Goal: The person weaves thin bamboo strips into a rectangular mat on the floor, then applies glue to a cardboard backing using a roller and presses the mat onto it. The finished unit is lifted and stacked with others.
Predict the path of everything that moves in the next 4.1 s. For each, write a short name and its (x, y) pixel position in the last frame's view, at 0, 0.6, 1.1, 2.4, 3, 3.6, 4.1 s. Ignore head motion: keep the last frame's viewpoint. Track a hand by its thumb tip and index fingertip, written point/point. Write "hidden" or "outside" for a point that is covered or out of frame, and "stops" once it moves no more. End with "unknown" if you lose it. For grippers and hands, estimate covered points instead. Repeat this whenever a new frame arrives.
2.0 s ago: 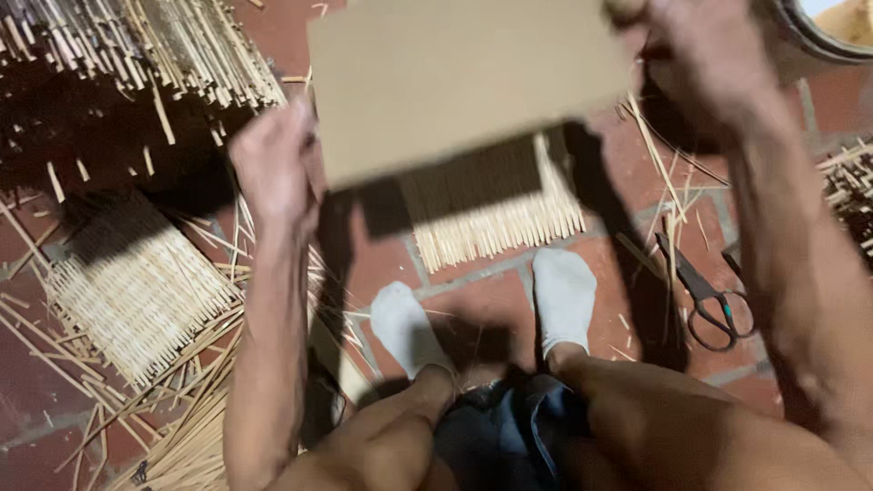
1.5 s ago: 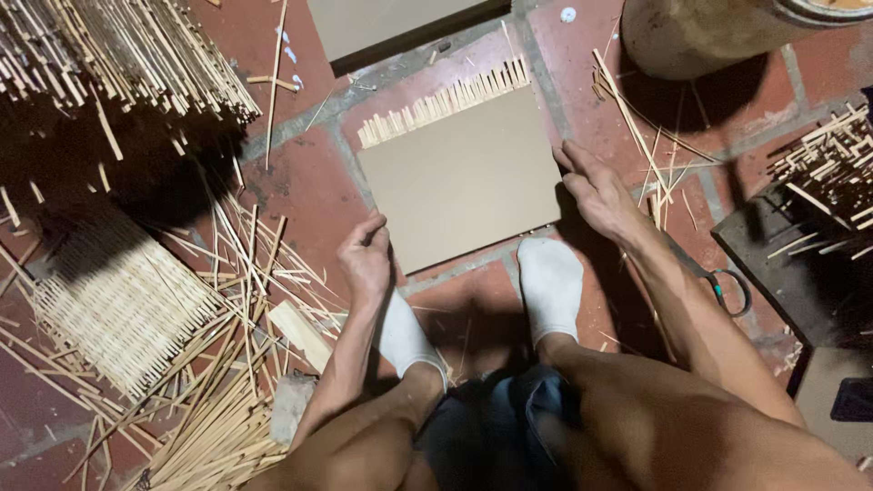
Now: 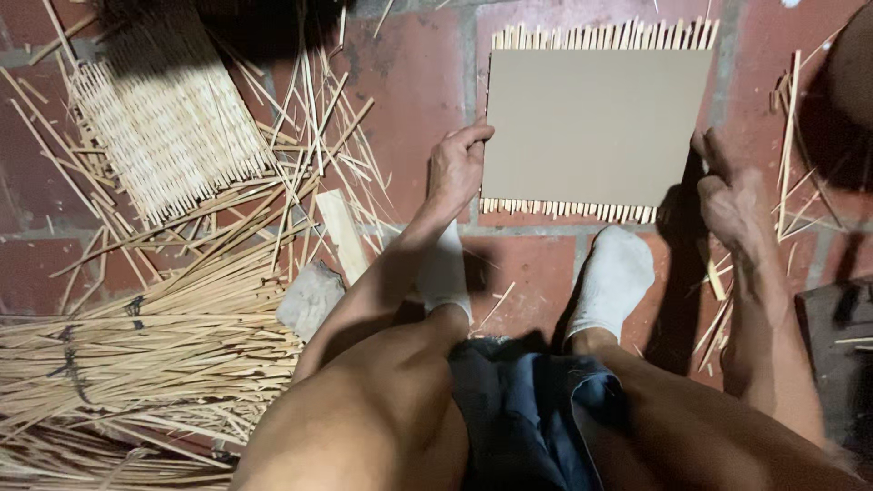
woven bamboo mat with trimmed sides: (596, 121) (596, 121) (596, 121) (556, 133) (592, 156) (569, 151) (578, 136)
left hand: (478, 141)/(489, 129) (498, 158)/(498, 129) (493, 164)/(496, 136) (422, 160)/(415, 118) (469, 188)/(443, 115) (449, 196)/(427, 117) (451, 190)/(424, 114)
right hand: (714, 187)/(712, 134) (687, 139)/(694, 140) (683, 141)/(685, 138) (698, 182)/(710, 153) (699, 174)/(712, 155) (692, 171)/(707, 154) (694, 203)/(708, 156)

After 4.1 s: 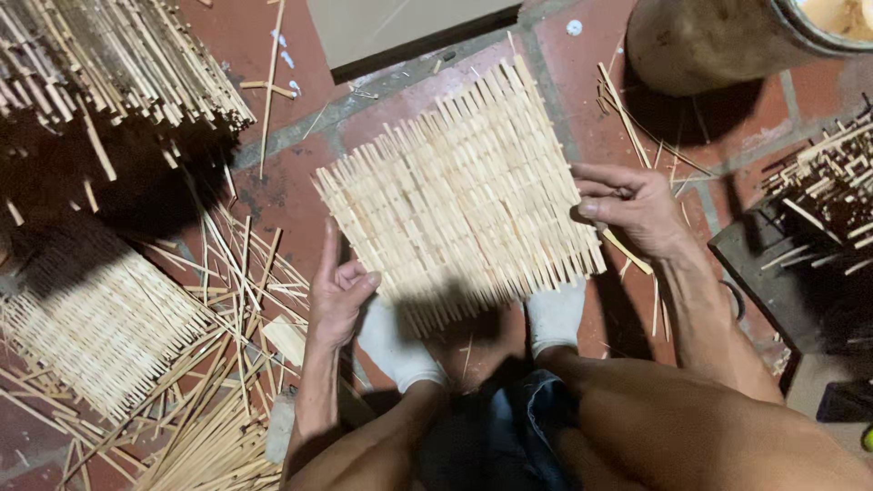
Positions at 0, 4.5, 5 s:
right hand: (581, 210)/(575, 166) (478, 48)/(470, 35) (567, 212)/(566, 200)

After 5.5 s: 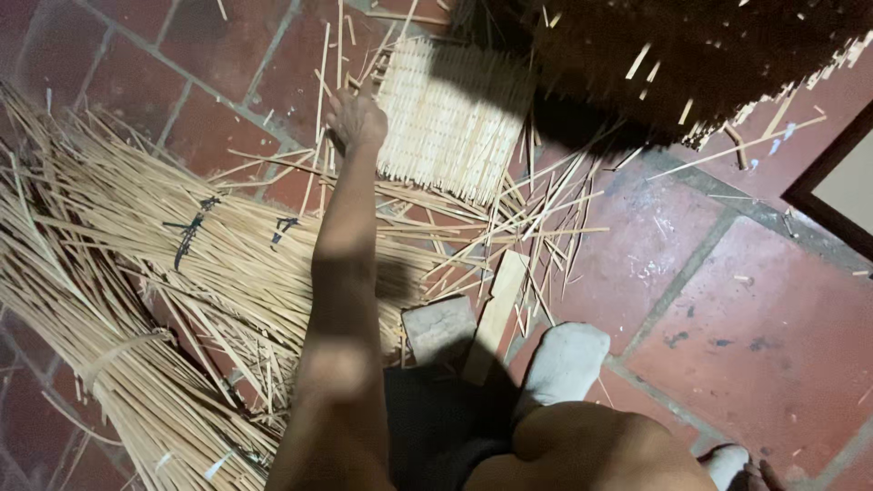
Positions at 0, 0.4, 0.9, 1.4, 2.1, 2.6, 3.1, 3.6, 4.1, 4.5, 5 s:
woven bamboo mat with protruding ribs: (450, 117) (450, 117) (448, 124) (387, 84) (576, 120) (736, 291) (748, 310) (750, 316) (766, 325) stops
left hand: (373, 106)/(373, 77) (381, 95)/(379, 94) (388, 107)/(380, 100) (307, 80)/(298, 65) (362, 166)/(321, 164) (667, 236)/(668, 223) (660, 249)/(658, 234) (656, 295)/(660, 254) (639, 281)/(642, 244) (718, 356)/(753, 325) (731, 380)/(778, 354)
right hand: (743, 451)/(750, 437) (749, 476)/(753, 458) (754, 483)/(760, 474) (743, 463)/(745, 451) (791, 440)/(777, 416) (861, 407)/(864, 392) (807, 383)/(813, 374) (791, 362)/(828, 352) (839, 426)/(856, 416) outside outside

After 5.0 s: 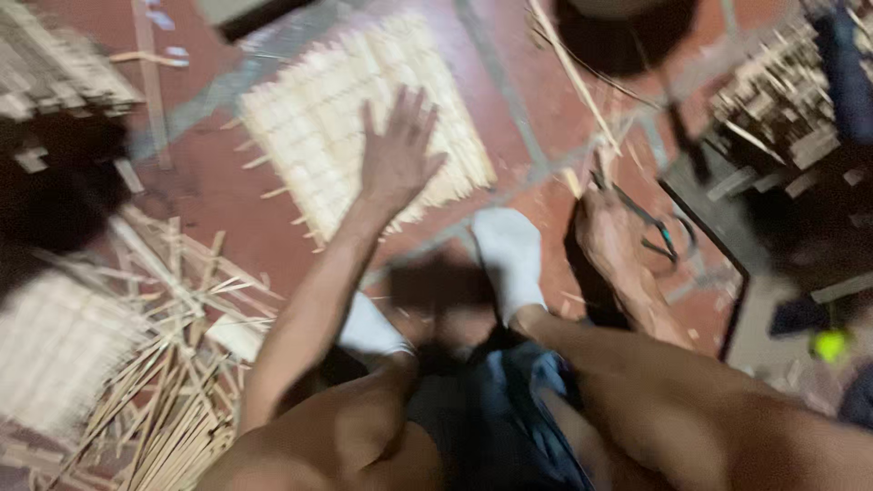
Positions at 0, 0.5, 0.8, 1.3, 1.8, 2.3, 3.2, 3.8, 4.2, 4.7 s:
short flat bamboo stick tool: (574, 185) (465, 45) (414, 11) (421, 15) (373, 46) (353, 58) (314, 77) (414, 18) (424, 19) (427, 23)
left hand: (446, 158)/(434, 105) (474, 162)/(466, 124) (478, 162)/(473, 115) (479, 161)/(468, 123) (466, 179)/(446, 134) (455, 179)/(428, 133) (446, 183)/(419, 162) (451, 181)/(425, 123) (481, 181)/(473, 123) (479, 181)/(469, 126)
right hand: (583, 208)/(589, 202) (479, 50)/(466, 38) (416, 12)/(408, 12) (411, 16)/(405, 18) (375, 42)/(370, 42) (355, 52)/(347, 48) (316, 70)/(311, 64) (410, 1)/(405, 8) (415, 7)/(413, 12) (418, 18)/(416, 23)

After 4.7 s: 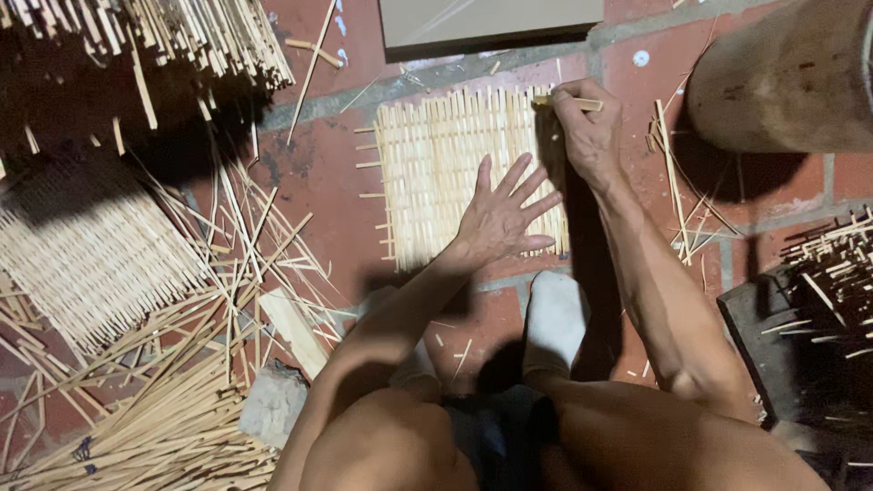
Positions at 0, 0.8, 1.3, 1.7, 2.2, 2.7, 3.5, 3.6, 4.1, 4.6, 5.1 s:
short flat bamboo stick tool: (567, 102) (539, 106) (512, 102) (505, 109) (458, 109) (574, 160) (556, 269) (556, 266) (525, 277) (514, 284) (495, 280)
left hand: (549, 245)/(556, 193) (554, 242)/(544, 203) (552, 229)/(535, 196) (516, 227)/(508, 174) (500, 231)/(477, 191) (496, 215)/(497, 171) (536, 212)/(558, 183) (537, 211)/(558, 181) (522, 208)/(536, 169) (510, 202)/(521, 154) (500, 209)/(511, 158)
right hand: (553, 91)/(547, 94) (530, 98)/(524, 99) (507, 95)/(502, 94) (497, 103)/(492, 105) (451, 106)/(449, 101) (577, 191)/(577, 165) (555, 265)/(560, 266) (556, 265)/(563, 265) (522, 268)/(530, 269) (513, 284)/(519, 282) (491, 268)/(499, 271)

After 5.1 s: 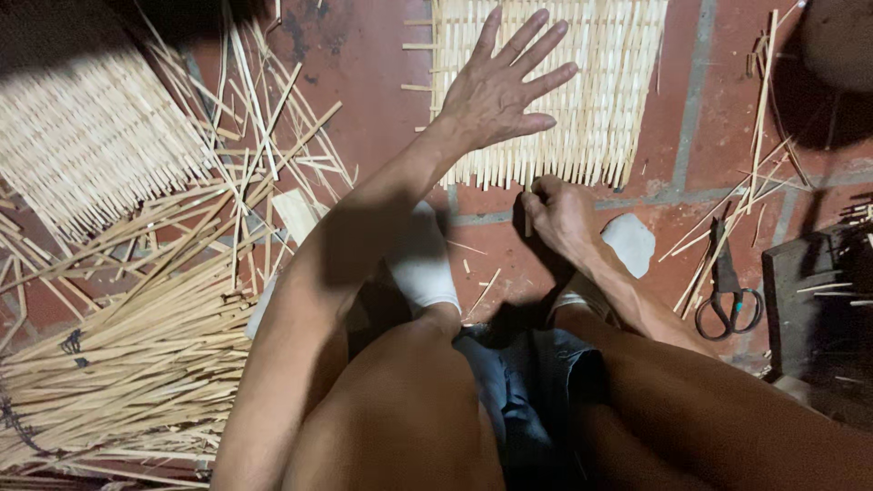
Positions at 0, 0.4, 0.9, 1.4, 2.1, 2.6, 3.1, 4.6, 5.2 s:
short flat bamboo stick tool: (528, 210) (513, 214) (488, 204) (464, 203) (529, 219) (516, 210) (620, 225) hidden (665, 236)
left hand: (550, 130)/(576, 68) (531, 111)/(549, 40) (527, 116)/(543, 43) (529, 116)/(546, 44) (538, 114)/(548, 52) (534, 124)/(553, 72) (536, 135)/(551, 71) (571, 153)/(592, 109) (568, 153)/(586, 103)
right hand: (526, 197)/(533, 202) (513, 215)/(521, 210) (489, 201)/(495, 210) (465, 200)/(470, 208) (529, 221)/(529, 221) (517, 211)/(525, 219) (620, 224)/(611, 221) (607, 173)/(608, 176) (592, 174)/(593, 172)

